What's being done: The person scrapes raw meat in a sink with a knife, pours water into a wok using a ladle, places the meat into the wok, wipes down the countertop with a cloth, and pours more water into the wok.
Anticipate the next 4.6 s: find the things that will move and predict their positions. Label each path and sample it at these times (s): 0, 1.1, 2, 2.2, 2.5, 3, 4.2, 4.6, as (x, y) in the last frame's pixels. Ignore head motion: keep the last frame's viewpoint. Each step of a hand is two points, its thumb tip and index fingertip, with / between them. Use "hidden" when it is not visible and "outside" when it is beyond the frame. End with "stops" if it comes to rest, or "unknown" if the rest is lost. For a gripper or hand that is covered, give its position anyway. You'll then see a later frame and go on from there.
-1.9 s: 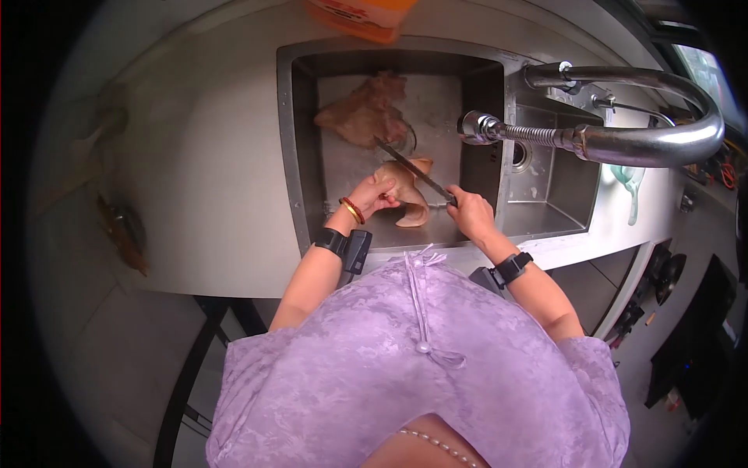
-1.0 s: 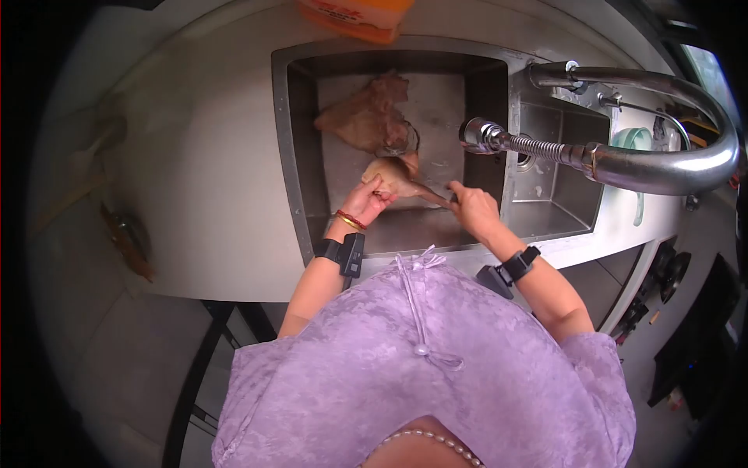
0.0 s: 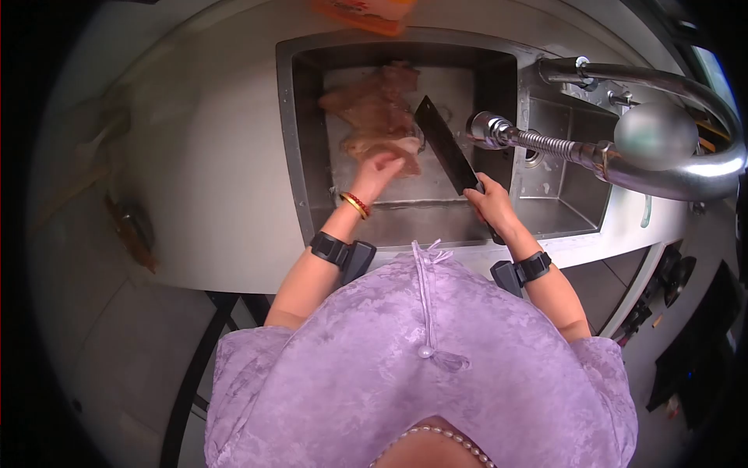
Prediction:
pale raw pig ear: (381, 147) (403, 169) (400, 160) (401, 159) (401, 159) (405, 156) (422, 155) (385, 175)
dark cleaver: (449, 149) (468, 146) (419, 129) (423, 129) (425, 132) (458, 155) (484, 150) (441, 195)
left hand: (403, 161)/(398, 158) (399, 155)/(397, 147) (386, 166)/(392, 161) (385, 162)/(391, 158) (384, 165)/(389, 161) (373, 155)/(377, 155) (414, 180)/(427, 173) (380, 198)/(377, 184)
right hand: (468, 194)/(471, 188) (474, 185)/(476, 179) (435, 169)/(434, 162) (441, 164)/(445, 153) (442, 168)/(445, 166) (465, 194)/(473, 185) (493, 196)/(496, 195) (479, 228)/(482, 215)

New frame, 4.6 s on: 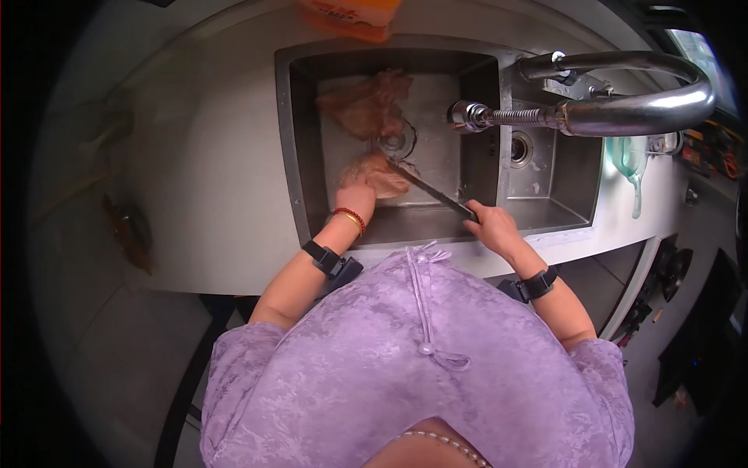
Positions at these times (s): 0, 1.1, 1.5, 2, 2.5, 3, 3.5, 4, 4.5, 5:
pale raw pig ear: (376, 175) (383, 183) (377, 174) (370, 179) (367, 180) (376, 186) (390, 196) (395, 190) (383, 185) (363, 162)
dark cleaver: (430, 191) (383, 175) (429, 145) (436, 127) (434, 124) (479, 177) (601, 240) (606, 227) stops
left hand: (373, 197)/(369, 184) (380, 195)/(387, 186) (374, 191)/(377, 179) (359, 198)/(361, 185) (353, 198)/(356, 189) (364, 191)/(366, 179) (373, 195)/(375, 184) (373, 193)/(374, 182) (368, 181)/(359, 175) (333, 136)/(332, 138)
right hand: (469, 221)/(471, 209) (424, 205)/(421, 190) (446, 191)/(446, 185) (436, 159)/(435, 155) (433, 167)/(437, 155) (510, 233)/(508, 204) (591, 289)/(601, 275) (586, 254)/(599, 248) (582, 122)/(593, 118) (606, 100)/(607, 103)

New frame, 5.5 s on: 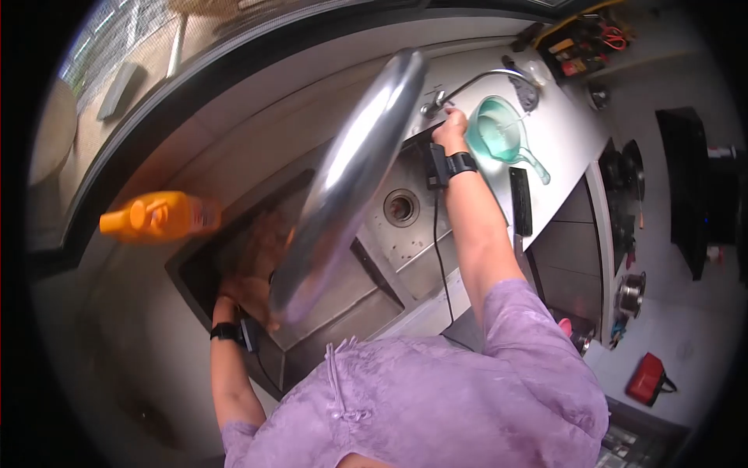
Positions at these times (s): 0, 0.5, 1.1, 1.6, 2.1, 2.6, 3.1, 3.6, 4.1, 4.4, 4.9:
pale raw pig ear: (255, 300) (280, 299) (280, 305) (325, 309) (334, 315) (343, 321) (343, 321) hidden hidden hidden hidden
dark cleaver: (521, 207) (521, 207) (521, 207) (517, 200) (533, 169) (533, 169) (533, 169) (533, 169) (533, 169) (533, 169) hidden
green plastic water ladle: (497, 131) (497, 131) (497, 131) (497, 131) (497, 131) (502, 133) (527, 151) (624, 184) (669, 207) (671, 199) (659, 183)
left hand: (247, 282)/(243, 274) (249, 298)/(244, 291) (262, 286)/(255, 284) (320, 266)/(305, 263) (366, 241)/(344, 236) (329, 340)/(312, 337) (357, 326)/(344, 317) (535, 218)/(534, 204) (631, 155)/(634, 149) (650, 108)/(652, 105) (654, 42)/(654, 38)
right hand: (445, 107)/(445, 107) (456, 91)/(451, 89) (497, 262)/(508, 253) (531, 249)/(532, 235) (547, 182)/(558, 162) (528, 181)/(522, 177) (541, 198)/(541, 201) (624, 227)/(623, 229) (659, 231)/(658, 234) (662, 220)/(660, 221) (653, 210)/(653, 211)

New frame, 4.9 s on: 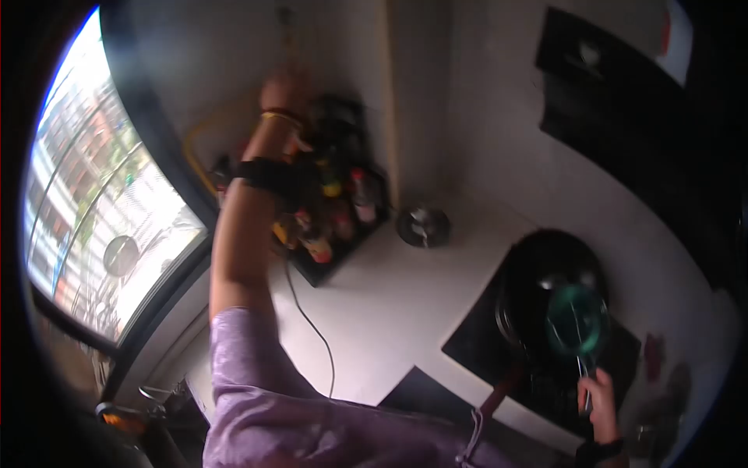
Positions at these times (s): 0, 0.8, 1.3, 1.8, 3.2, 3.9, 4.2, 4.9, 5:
green plastic water ladle: (577, 318) (567, 317) (561, 314) (543, 290) (536, 270) (535, 277) (535, 277) (537, 257) (536, 255)
metal spatula with wooden handle: (576, 350) (576, 350) (576, 350) (576, 350) (576, 350) (571, 341) (589, 351) hidden (671, 441)
left hand: (297, 81)/(296, 73) (524, 348)/(519, 355) (558, 350)/(551, 353) (560, 345)/(555, 352) (521, 325)/(511, 324) (523, 334)/(512, 332) (519, 333)/(512, 324) (544, 337)/(541, 339) (546, 338)/(543, 340)
right hand: (584, 378)/(586, 379) (575, 373)/(575, 376) (569, 361)/(568, 367) (553, 354)/(553, 359) (538, 385)/(547, 380) (564, 380)/(565, 371) (574, 392)/(576, 375) (653, 451)/(657, 446) (649, 456)/(652, 452)

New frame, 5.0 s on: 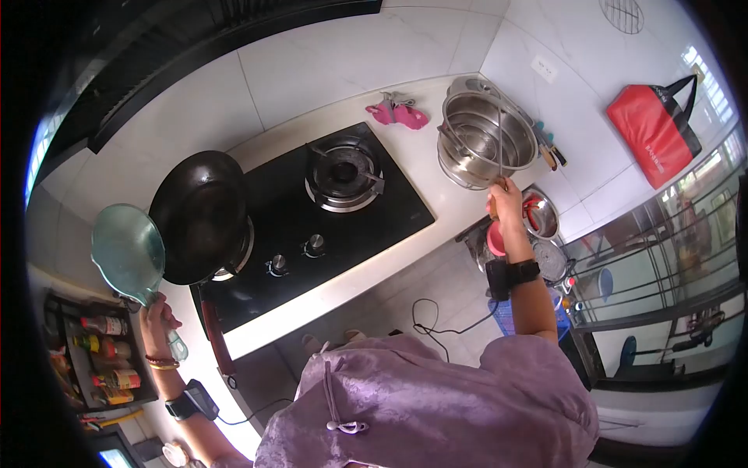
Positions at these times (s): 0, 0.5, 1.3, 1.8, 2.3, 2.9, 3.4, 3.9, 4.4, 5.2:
green plastic water ladle: (129, 249) (120, 307) (198, 426) outside outside outside outside stops
metal spatula with wooden handle: (500, 149) (466, 152) hidden hidden hidden hidden hidden hidden hidden hidden
left hand: (157, 297)/(163, 298) (155, 344)/(159, 346) (223, 433)/(227, 428) outside outside outside outside outside outside outside
right hand: (491, 186)/(492, 178) (483, 176)/(482, 177) (303, 355)/(304, 354) outside outside outside outside outside outside outside

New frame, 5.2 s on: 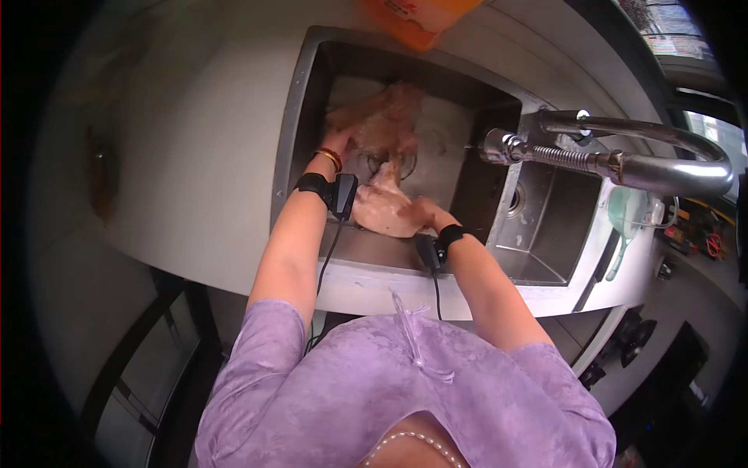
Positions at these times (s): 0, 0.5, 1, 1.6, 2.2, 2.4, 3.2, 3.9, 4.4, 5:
pale raw pig ear: (383, 205) (451, 192) (420, 249) (431, 229) (426, 249) (436, 242) (598, 339) (640, 401) (651, 357) (637, 339)
darker ragged raw meat piece: (379, 123) (380, 131) (373, 231) (377, 230) (372, 247) (382, 244) (587, 343) (677, 333) (689, 314) (675, 339)
left hand: (356, 124)/(354, 123) (367, 124)/(357, 127) (343, 227)/(337, 222) (341, 230)/(337, 228) (339, 243)/(336, 237) (347, 230)/(335, 227) (563, 328)/(560, 312) (690, 329)/(687, 324) (698, 311)/(696, 309) (683, 334)/(681, 336)
right hand: (398, 211)/(409, 220) (459, 225)/(473, 226) (453, 276)/(456, 276) (454, 267)/(458, 269) (457, 270)/(460, 271) (471, 258)/(479, 258) (610, 357)/(605, 346) (646, 403)/(646, 397) (656, 360)/(654, 358) (637, 349)/(638, 347)

